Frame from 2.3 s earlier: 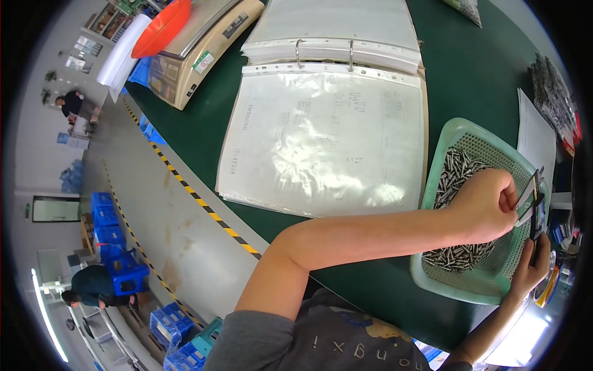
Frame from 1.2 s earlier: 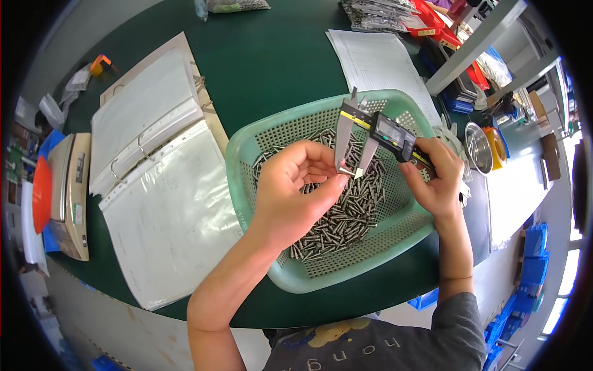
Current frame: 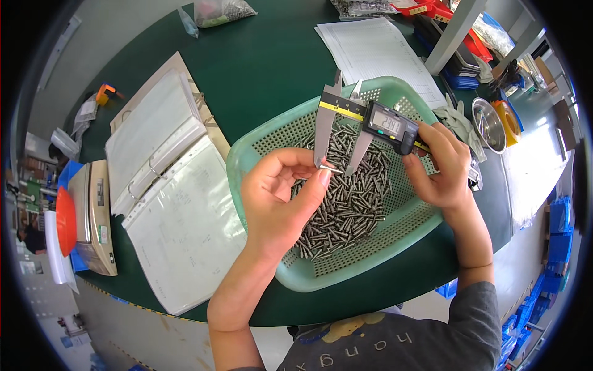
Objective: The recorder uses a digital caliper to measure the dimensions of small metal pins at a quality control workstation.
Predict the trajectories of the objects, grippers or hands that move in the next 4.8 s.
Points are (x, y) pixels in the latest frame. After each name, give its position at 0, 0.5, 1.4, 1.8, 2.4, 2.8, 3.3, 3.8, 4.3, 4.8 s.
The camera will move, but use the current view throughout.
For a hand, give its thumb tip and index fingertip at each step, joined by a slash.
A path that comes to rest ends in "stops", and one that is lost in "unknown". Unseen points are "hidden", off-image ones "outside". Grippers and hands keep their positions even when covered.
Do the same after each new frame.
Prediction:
digital caliper: (378, 122) (380, 125) (433, 89) (428, 89) (392, 125) (425, 107) (437, 86) (449, 88) stops
small metal pin: (332, 170) (335, 170) hidden hidden (345, 170) hidden hidden hidden hidden hidden
left hand: (325, 173)/(320, 158) (328, 177)/(320, 160) (367, 154)/(359, 149) (367, 156)/(358, 151) (342, 173)/(334, 164) (360, 158)/(351, 152) (368, 156)/(361, 149) (378, 156)/(372, 153) (385, 159)/(378, 152) (383, 159)/(378, 153)
right hand: (408, 153)/(416, 128) (406, 157)/(422, 137) (452, 120)/(451, 102) (450, 122)/(448, 104) (412, 152)/(420, 130) (438, 138)/(445, 114) (452, 120)/(456, 100) (466, 117)/(466, 97) (470, 119)/(468, 97) (471, 120)/(469, 100)

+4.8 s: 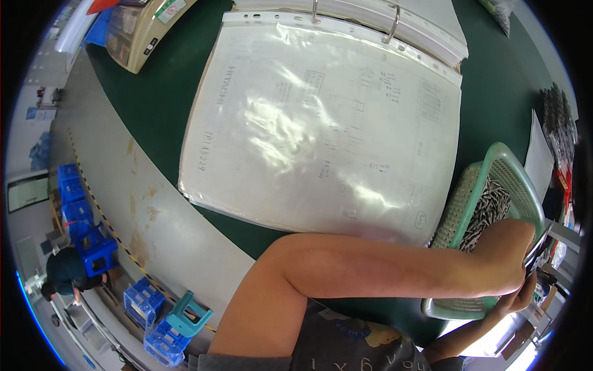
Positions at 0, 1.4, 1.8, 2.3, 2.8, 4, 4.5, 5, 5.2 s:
digital caliper: (536, 252) (531, 254) (529, 249) (526, 244) (523, 240) stops
left hand: (511, 264)/(514, 258) (509, 258)/(512, 254) (504, 256)/(509, 251) stops

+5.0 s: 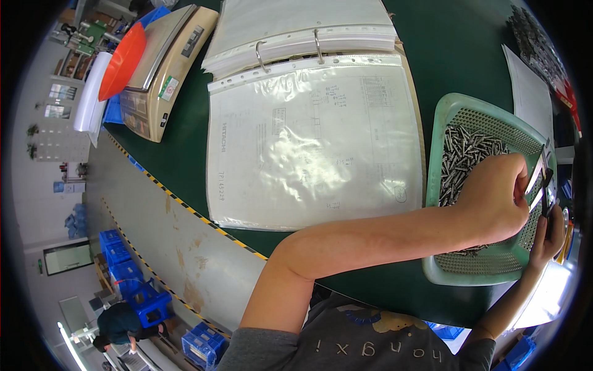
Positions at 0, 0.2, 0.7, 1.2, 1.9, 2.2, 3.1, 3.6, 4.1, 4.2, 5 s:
digital caliper: (546, 185) (546, 186) (545, 186) (544, 186) (527, 178) (534, 175) (540, 170) (540, 170) (531, 177) stops
small metal pin: hidden hidden hidden hidden hidden hidden hidden (479, 189) (500, 183) (503, 185) (508, 189)
right hand: (546, 220)/(554, 204) (545, 220)/(553, 204) (545, 221)/(553, 206) (545, 223)/(553, 208) (528, 214)/(542, 204) (531, 212)/(548, 197) (534, 208)/(551, 200) (534, 206)/(551, 198) (528, 213)/(547, 199) (528, 213)/(547, 200) (528, 214)/(544, 209)

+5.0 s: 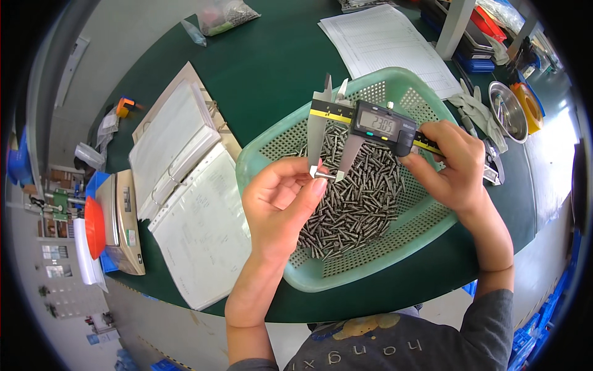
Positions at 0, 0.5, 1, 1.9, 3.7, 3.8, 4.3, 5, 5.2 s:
small metal pin: (325, 175) (323, 177) (324, 176) (303, 168) hidden hidden hidden hidden hidden
left hand: (320, 184)/(314, 164) (322, 182)/(315, 167) (316, 183)/(313, 167) (308, 173)/(300, 163) (322, 182)/(311, 162) (321, 182)/(310, 162) (315, 181)/(308, 166) (314, 186)/(307, 169) (313, 185)/(306, 168)
right hand: (407, 156)/(423, 132) (401, 159)/(420, 137) (406, 157)/(417, 128) (407, 146)/(414, 115) (408, 153)/(417, 126) stops

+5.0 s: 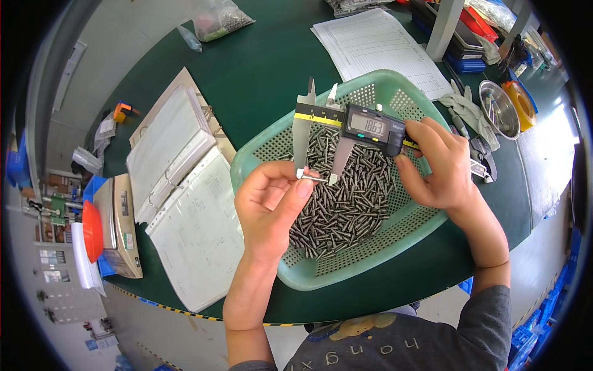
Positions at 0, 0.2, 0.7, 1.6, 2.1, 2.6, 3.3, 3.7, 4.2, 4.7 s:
left hand: (306, 186)/(299, 170) (305, 185)/(298, 169) (306, 187)/(299, 169) (321, 182)/(312, 173) (315, 181)/(306, 164) (311, 181)/(304, 163) (308, 187)/(300, 165) (310, 188)/(301, 167) (304, 184)/(299, 170) (306, 187)/(304, 165)

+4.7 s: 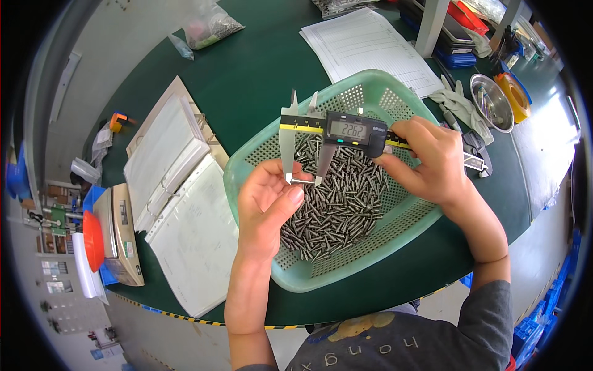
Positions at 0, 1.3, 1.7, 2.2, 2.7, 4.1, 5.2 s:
digital caliper: (344, 129) (349, 123) (349, 126) (349, 128) (339, 133) (349, 115) (352, 128)
left hand: (295, 190)/(294, 169) (304, 185)/(292, 171) (303, 184)/(295, 168) (303, 186)/(295, 169) (298, 183)/(291, 172) (311, 184)/(319, 166) (308, 185)/(286, 150)
right hand: (380, 159)/(396, 134) (385, 152)/(393, 124) (385, 153)/(392, 126) (384, 156)/(395, 131) (379, 160)/(392, 136) (385, 144)/(393, 119) (384, 155)/(392, 127)

